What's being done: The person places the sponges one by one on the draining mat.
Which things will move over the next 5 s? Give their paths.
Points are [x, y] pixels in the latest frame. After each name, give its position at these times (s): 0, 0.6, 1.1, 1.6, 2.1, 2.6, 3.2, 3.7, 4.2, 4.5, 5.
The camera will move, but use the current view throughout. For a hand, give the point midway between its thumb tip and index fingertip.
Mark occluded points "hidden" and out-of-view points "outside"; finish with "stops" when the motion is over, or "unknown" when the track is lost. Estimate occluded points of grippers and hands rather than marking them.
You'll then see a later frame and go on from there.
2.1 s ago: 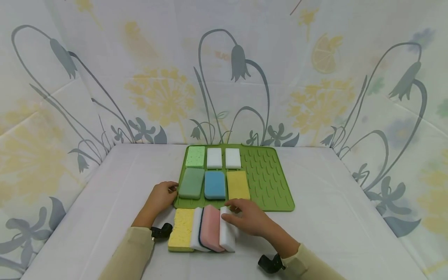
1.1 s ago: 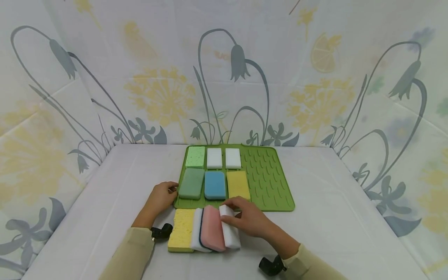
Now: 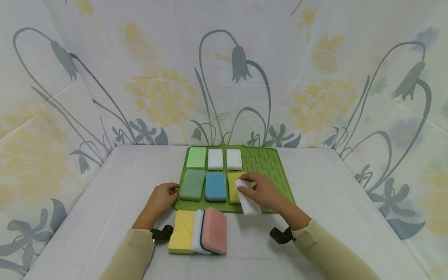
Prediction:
white sponge: [248, 198] [254, 178] [255, 168] [255, 163] [254, 161] stops
right hand: [240, 184] [246, 164] [248, 156] [249, 152] [249, 149] [250, 150] [249, 151] [247, 151] [246, 149] [247, 152] [244, 158]

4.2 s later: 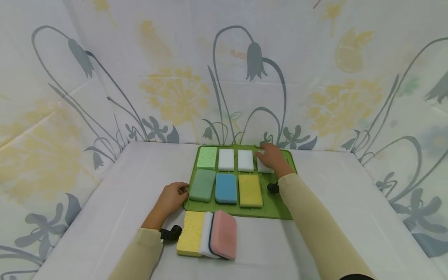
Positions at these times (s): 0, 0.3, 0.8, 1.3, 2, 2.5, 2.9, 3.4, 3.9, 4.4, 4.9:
pink scouring sponge: [223, 235] [223, 235] [223, 235] [223, 235] [223, 235] [223, 235] [223, 235] [224, 233] [230, 229] [240, 219] [254, 206]
right hand: [258, 150] [259, 153] [256, 160] [251, 170] [237, 191] [228, 205] [221, 211] [218, 215] [224, 211] [234, 202] [247, 190]

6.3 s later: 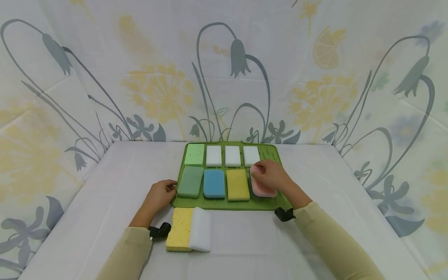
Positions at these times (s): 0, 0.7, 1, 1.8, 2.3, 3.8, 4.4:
right hand: [255, 168] [253, 171] [252, 171] [248, 171] [230, 186] [193, 215] [191, 214]

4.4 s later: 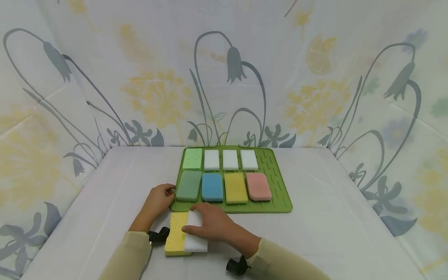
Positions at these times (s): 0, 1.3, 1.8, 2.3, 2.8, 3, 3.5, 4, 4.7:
white sponge: [196, 231] [226, 201] [244, 178] [256, 165] [262, 158] [263, 157] [267, 157] stops
right hand: [189, 217] [219, 189] [238, 168] [249, 154] [256, 148] [257, 148] [261, 149] unknown

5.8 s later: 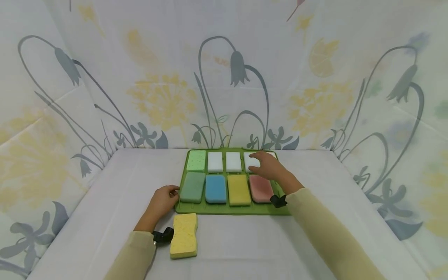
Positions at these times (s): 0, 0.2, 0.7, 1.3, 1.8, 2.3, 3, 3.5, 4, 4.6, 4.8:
yellow cellulose sponge: [184, 235] [184, 235] [184, 235] [184, 235] [184, 235] [184, 235] [184, 235] [186, 235] [187, 236] [190, 237] [195, 236]
right hand: [251, 161] [246, 165] [231, 179] [214, 194] [201, 205] [185, 214] [176, 226] [179, 228] [179, 228] [183, 231] [187, 229]

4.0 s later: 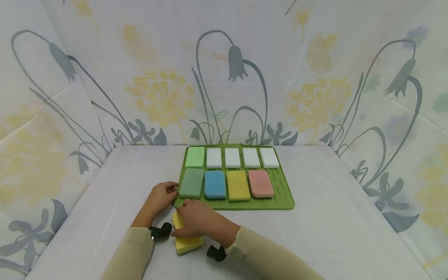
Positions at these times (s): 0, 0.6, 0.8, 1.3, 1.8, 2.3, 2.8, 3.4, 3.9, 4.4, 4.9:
yellow cellulose sponge: [187, 232] [190, 233] [195, 232] [206, 230] [212, 223] [221, 210] [232, 199] [250, 185] [265, 179] [277, 175] [281, 178]
right hand: [179, 224] [183, 227] [187, 225] [196, 221] [203, 213] [213, 198] [226, 186] [245, 173] [261, 166] [273, 163] [277, 166]

